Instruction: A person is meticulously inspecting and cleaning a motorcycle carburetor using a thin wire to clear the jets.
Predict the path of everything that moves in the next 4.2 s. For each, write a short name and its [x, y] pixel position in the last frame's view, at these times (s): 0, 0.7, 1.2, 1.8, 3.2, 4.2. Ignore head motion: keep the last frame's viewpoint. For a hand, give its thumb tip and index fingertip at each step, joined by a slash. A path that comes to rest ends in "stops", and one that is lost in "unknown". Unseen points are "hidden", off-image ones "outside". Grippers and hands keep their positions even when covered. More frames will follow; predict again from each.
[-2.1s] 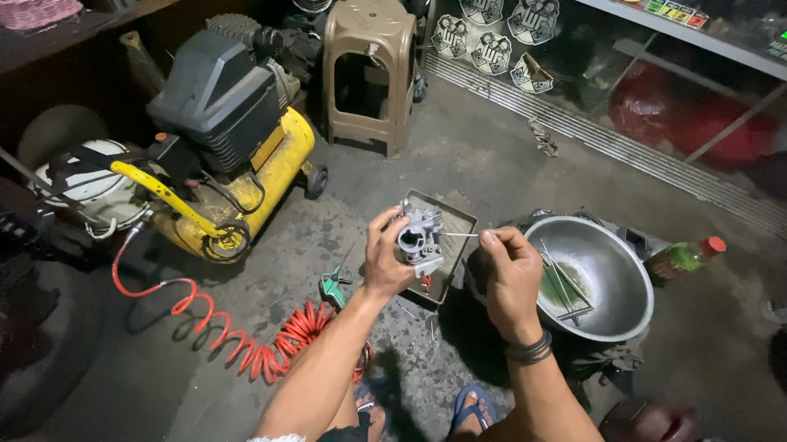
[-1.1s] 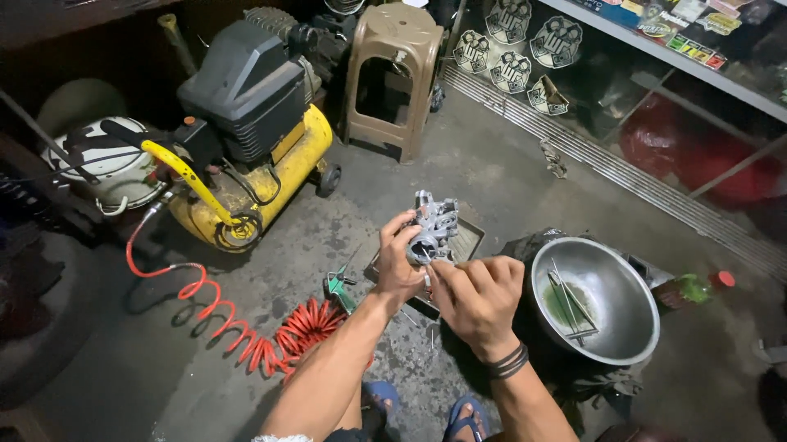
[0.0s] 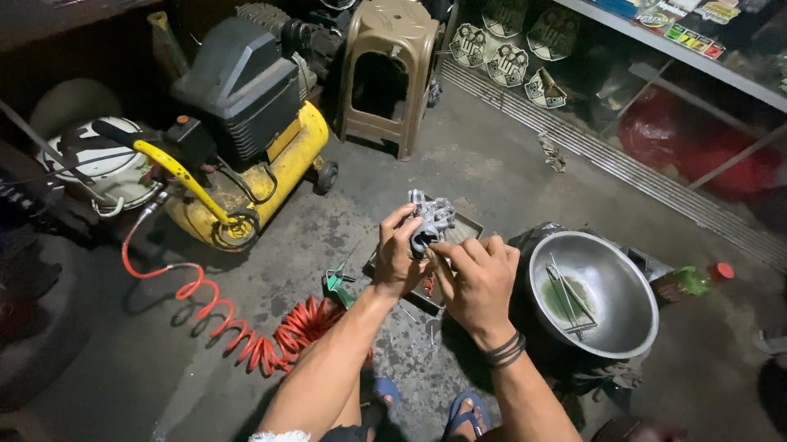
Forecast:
right hand: [430, 251]/[433, 247] [436, 245]/[434, 241] [436, 248]/[434, 244] [438, 243]/[434, 239] [440, 244]/[436, 243] [448, 242]/[447, 236]

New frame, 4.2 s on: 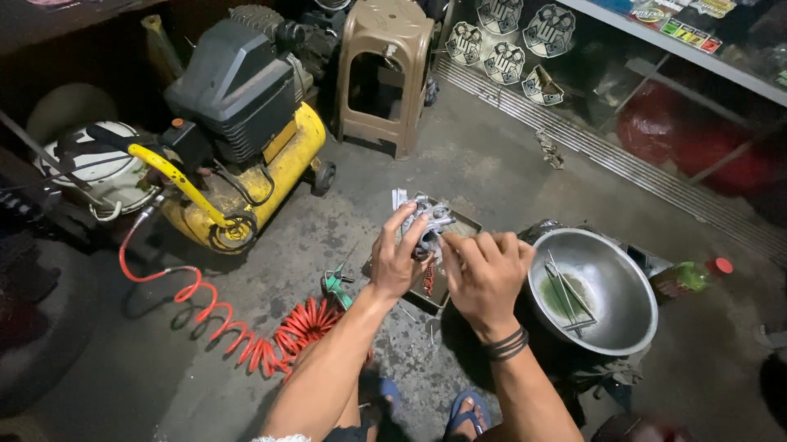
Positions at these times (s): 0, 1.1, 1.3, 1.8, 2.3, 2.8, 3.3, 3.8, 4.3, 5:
silver metal carburetor: [427, 223] [423, 229] [425, 228] [426, 226] [419, 224] [413, 221] [416, 221] [419, 219] [418, 220] [411, 217]
thin white cleaning swab: [438, 237] [463, 252] [440, 264] [424, 258] [406, 260] [401, 252] [402, 255] [411, 241] [411, 244] [404, 246]
left hand: [439, 243]/[430, 214] [442, 249]/[408, 216] [441, 248]/[408, 220] [440, 246]/[413, 222] [430, 247]/[402, 222] [426, 250]/[399, 220] [425, 255]/[402, 221] [435, 243]/[408, 218] [435, 243]/[407, 219] [433, 240]/[402, 220]
right hand: [446, 241]/[445, 235] [481, 261]/[485, 260] [451, 273]/[456, 271] [430, 269]/[431, 265] [417, 271]/[415, 269] [408, 257]/[403, 256] [410, 266]/[405, 262] [417, 249]/[414, 242] [416, 249]/[414, 244] [416, 254]/[417, 257]

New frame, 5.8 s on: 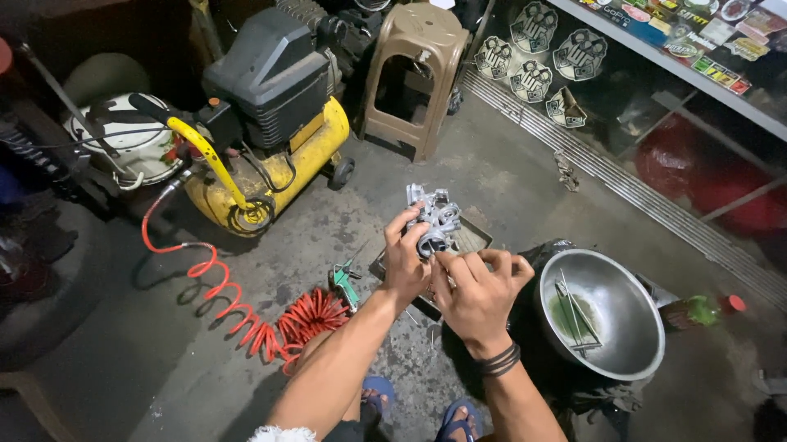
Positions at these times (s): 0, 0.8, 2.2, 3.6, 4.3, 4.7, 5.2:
silver metal carburetor: [434, 221] [436, 224] [445, 228] [432, 231] [437, 237] [441, 232] [439, 231]
thin white cleaning swab: [433, 250] [438, 243] [448, 249] [461, 248] [468, 247] [436, 247] [435, 244]
left hand: [442, 251]/[428, 223] [443, 246]/[436, 220] [449, 247]/[446, 227] [449, 253]/[424, 208] [456, 258]/[425, 211] [448, 250]/[429, 223] [443, 248]/[428, 220]
right hand: [441, 256]/[438, 256] [444, 250]/[443, 250] [449, 252]/[452, 254] [478, 254]/[478, 255] [485, 253]/[487, 253] [440, 252]/[439, 252] [440, 252]/[440, 247]

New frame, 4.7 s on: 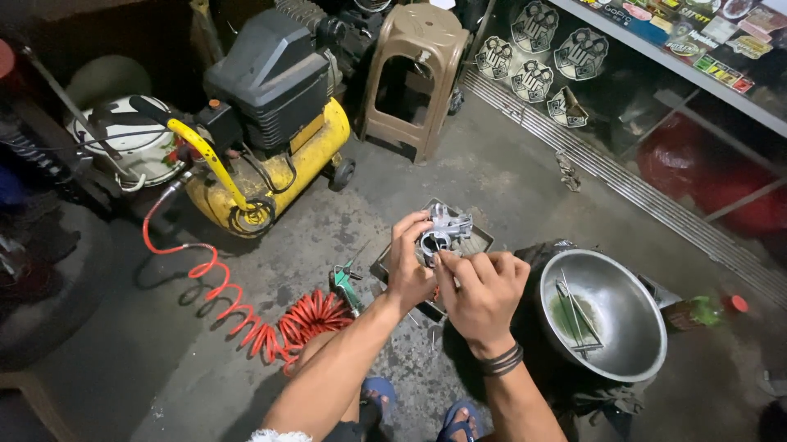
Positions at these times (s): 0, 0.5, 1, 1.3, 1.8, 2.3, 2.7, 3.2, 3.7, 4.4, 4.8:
right hand: [442, 253]/[441, 253] [442, 253]/[442, 248] [440, 251]/[442, 252] [442, 251]/[442, 250] [446, 252]/[443, 249] [449, 249]/[447, 250] [444, 249]/[450, 257] [444, 251]/[455, 266] [454, 258]/[456, 268] [452, 251]/[457, 263] [459, 252]/[459, 264]

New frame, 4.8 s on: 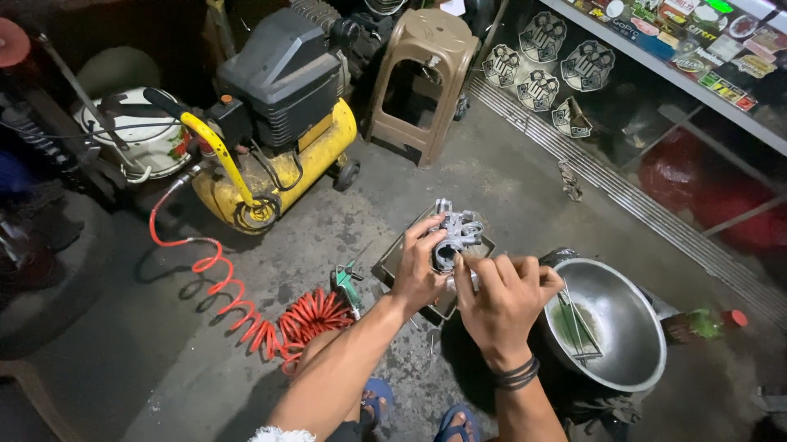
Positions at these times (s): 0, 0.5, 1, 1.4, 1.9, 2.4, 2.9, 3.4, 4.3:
thin white cleaning swab: [456, 253] [448, 256] [451, 250] [454, 247] [453, 250] [457, 246] [469, 247] [493, 256] [449, 267]
right hand: [468, 255]/[467, 267] [458, 259]/[456, 264] [463, 255]/[457, 259] [465, 252]/[462, 259] [460, 252]/[463, 263] [466, 248]/[467, 261] [477, 249]/[481, 264] [525, 258]/[522, 271] [460, 274]/[464, 280]

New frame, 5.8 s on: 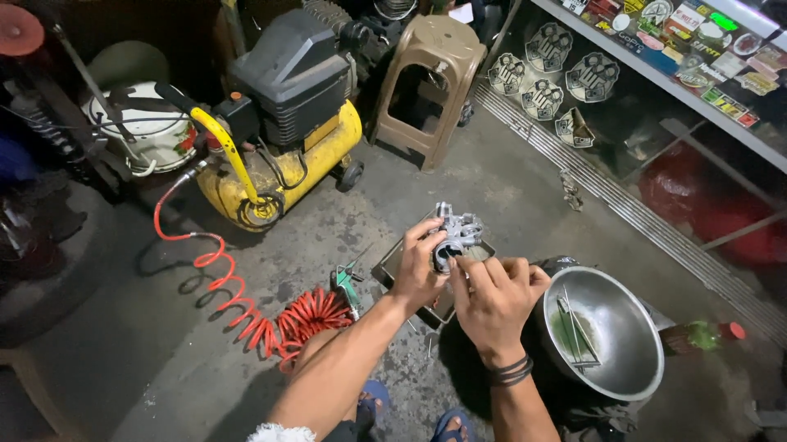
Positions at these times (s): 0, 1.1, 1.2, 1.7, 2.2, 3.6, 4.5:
silver metal carburetor: [456, 237] [451, 235] [451, 235] [450, 237] [451, 238] [446, 238] [428, 246]
left hand: [458, 258]/[446, 231] [455, 254]/[442, 226] [457, 255]/[443, 226] [458, 256]/[442, 227] [458, 259]/[445, 226] [458, 261]/[446, 221] [439, 276]/[440, 224]

